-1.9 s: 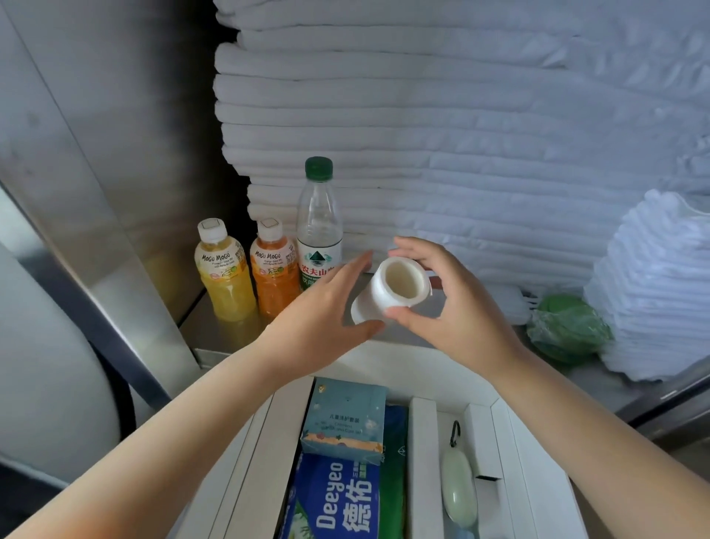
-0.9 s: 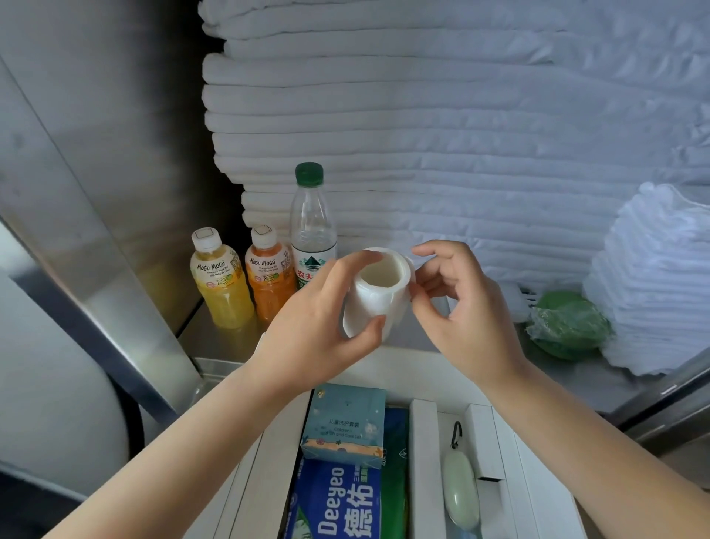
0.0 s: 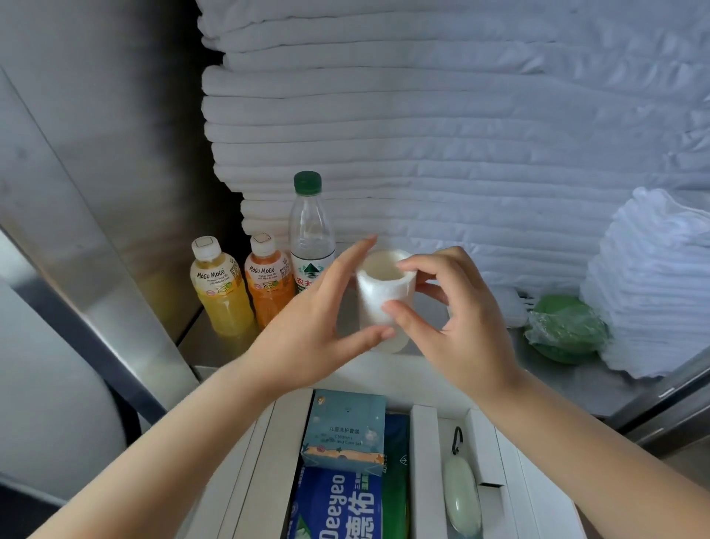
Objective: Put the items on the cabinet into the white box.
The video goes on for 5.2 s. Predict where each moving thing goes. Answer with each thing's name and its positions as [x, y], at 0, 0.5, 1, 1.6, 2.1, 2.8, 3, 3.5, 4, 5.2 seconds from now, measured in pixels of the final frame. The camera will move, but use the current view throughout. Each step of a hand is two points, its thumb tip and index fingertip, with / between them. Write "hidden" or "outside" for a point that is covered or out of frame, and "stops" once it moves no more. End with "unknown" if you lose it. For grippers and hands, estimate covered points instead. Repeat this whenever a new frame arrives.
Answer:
white lint roller refill roll: [385, 302] [425, 318] [433, 318] [483, 387] [503, 405] [517, 429] [520, 437] [501, 437] [498, 445] [484, 446]
clear water bottle with green cap: [312, 248] [312, 248] [351, 240] [387, 380] [388, 412] [392, 426] [391, 430] [389, 425] [367, 412] [363, 408]
left hand: [395, 325]/[373, 231] [339, 217]/[301, 160] [366, 247]/[344, 166] [373, 408]/[384, 291] [375, 434]/[423, 342] [395, 437]/[441, 366] [400, 437]/[435, 374] [398, 434]/[427, 374] [388, 423]/[431, 378] [386, 418]/[433, 371]
right hand: [389, 299]/[399, 265] [434, 316]/[444, 283] [444, 313]/[453, 281] [502, 380]/[504, 338] [517, 398]/[519, 355] [535, 403]/[524, 358] [530, 410]/[523, 366] [483, 416]/[503, 386] [474, 402]/[499, 383] [487, 488]/[478, 441]

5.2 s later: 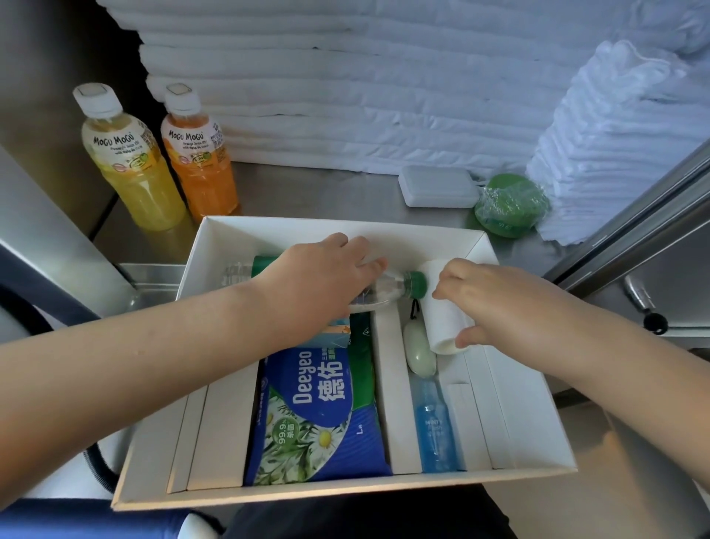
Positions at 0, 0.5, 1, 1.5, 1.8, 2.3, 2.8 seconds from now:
orange Mogu Mogu drink bottle: [200, 157] [200, 157] [200, 157] [200, 157] [199, 156] [231, 141] [316, 142]
left hand: [350, 295]/[398, 242] [357, 315]/[387, 236] [336, 284]/[341, 202] [236, 188]/[219, 125] [249, 231]/[236, 179] [246, 237]/[226, 180] [344, 240]/[277, 88]
right hand: [446, 339]/[438, 304] [427, 333]/[411, 268] [389, 287]/[380, 205] [297, 188]/[274, 116] [194, 152]/[152, 74] [238, 153]/[211, 53] [335, 151]/[351, 4]

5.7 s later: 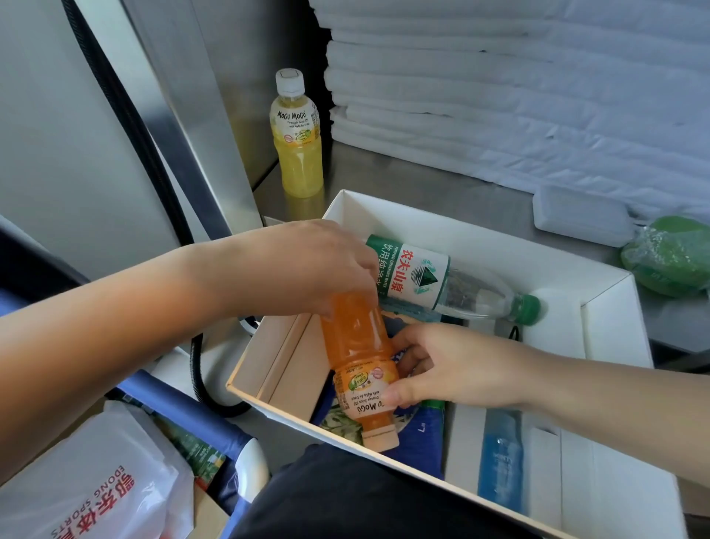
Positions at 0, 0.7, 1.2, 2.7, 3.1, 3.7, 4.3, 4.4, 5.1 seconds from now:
orange Mogu Mogu drink bottle: [358, 353] [356, 350] [340, 334] [326, 344] [319, 343] [318, 335] [321, 343] stops
left hand: [362, 318]/[392, 305] [357, 279]/[384, 273] [362, 278]/[377, 268] [343, 330]/[386, 278] [325, 357]/[372, 308] [330, 326]/[379, 275] [363, 276]/[377, 198] [362, 246]/[369, 181] [351, 229]/[366, 175]
right hand: [372, 397]/[369, 362] [361, 359]/[360, 365] [339, 338]/[327, 342] [410, 369]/[345, 359] [393, 353]/[338, 348] [403, 381]/[349, 327] [414, 233]/[399, 212] [401, 211]/[384, 185] [308, 107]/[271, 65]

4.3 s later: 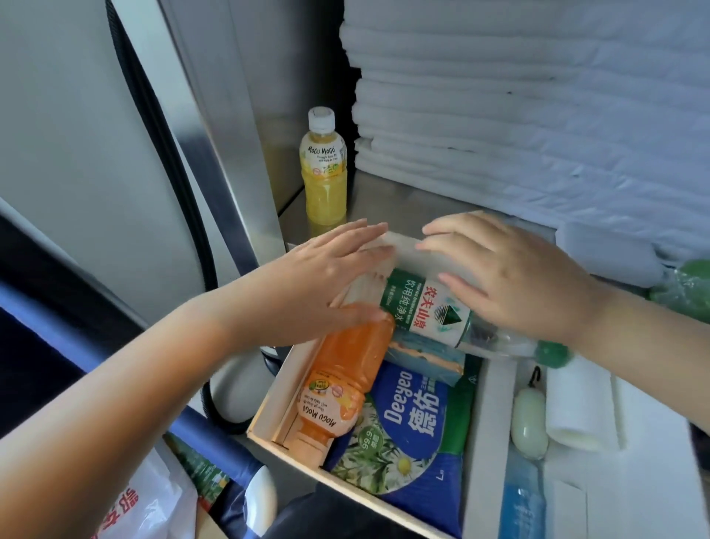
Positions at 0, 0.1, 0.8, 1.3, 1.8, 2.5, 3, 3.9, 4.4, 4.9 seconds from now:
yellow Mogu Mogu drink bottle: [324, 170] [324, 170] [324, 169] [350, 168] [452, 167] [525, 204] [539, 216] [493, 361] [433, 391] [405, 397]
left hand: [389, 312]/[403, 233] [388, 280]/[396, 214] [376, 260]/[393, 208] [379, 261]/[392, 208] [387, 268]/[389, 203] [476, 274]/[465, 180] [502, 264]/[489, 189] [450, 344]/[503, 278] [424, 357]/[471, 334] [401, 348]/[454, 344]
right hand: [440, 268]/[424, 245] [427, 245]/[410, 218] [337, 138]/[304, 99] [376, 141]/[358, 117] [493, 143]/[478, 103] [596, 206]/[606, 146] [620, 229]/[653, 177] [542, 419]/[492, 334] [466, 411]/[426, 367] [447, 372]/[407, 368]

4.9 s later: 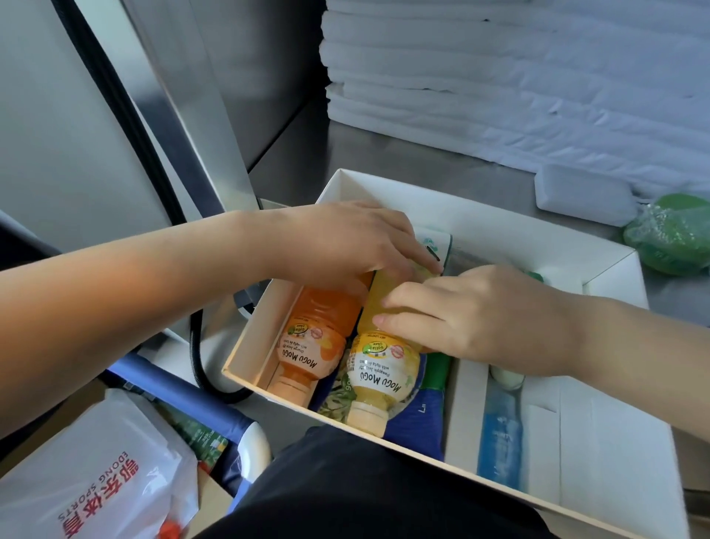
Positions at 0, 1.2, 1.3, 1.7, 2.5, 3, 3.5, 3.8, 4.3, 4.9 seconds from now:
white power bank with cable loop: [585, 196] [585, 196] [585, 196] [585, 196] [585, 196] [585, 196] [585, 196] [595, 184] [513, 186] [532, 194]
left hand: [380, 296]/[432, 289] [381, 314]/[408, 289] [389, 315]/[410, 286] [390, 306]/[410, 282] [394, 299]/[414, 276] [465, 251]/[494, 203] [464, 226]/[511, 196] stops
right hand: [425, 315]/[385, 313] [469, 322]/[393, 314] [456, 318]/[397, 312] [494, 311]/[418, 302] [469, 343]/[418, 301] [513, 293]/[524, 206] [543, 196]/[560, 160] [540, 213]/[556, 175] [487, 201]/[488, 160] [513, 230]/[485, 202]

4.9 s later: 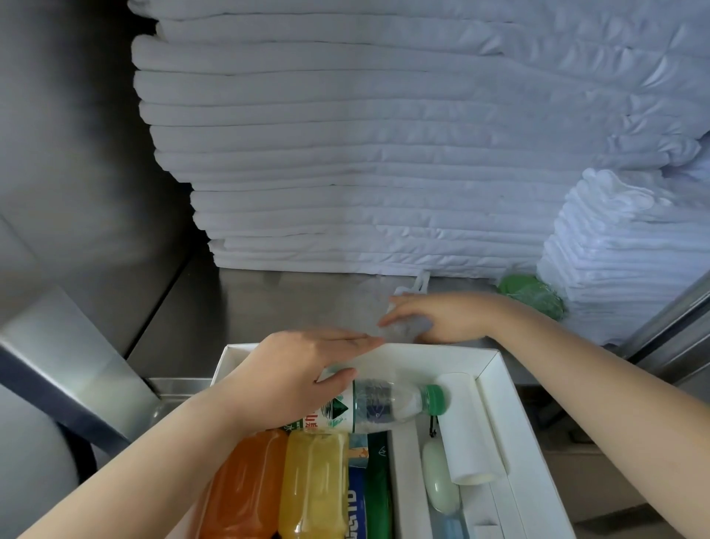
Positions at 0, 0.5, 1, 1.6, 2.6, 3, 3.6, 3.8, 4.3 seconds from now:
white power bank with cable loop: [408, 315] [404, 308] [387, 318] [408, 271] [451, 454] [473, 514] [433, 529] [411, 525] [397, 519]
left hand: [358, 365]/[390, 330] [359, 366]/[388, 331] [356, 365]/[387, 329] [342, 340]/[364, 331] [355, 447]/[379, 422] [368, 488]/[405, 440] [352, 478]/[371, 460] [352, 477]/[369, 459] [351, 482]/[369, 465]
right hand: [406, 340]/[377, 320] [375, 330]/[402, 308] [384, 338]/[383, 329] [412, 312]/[397, 228] [478, 522]/[404, 398] outside/[414, 446] outside/[402, 473] outside/[394, 478] outside/[389, 494]

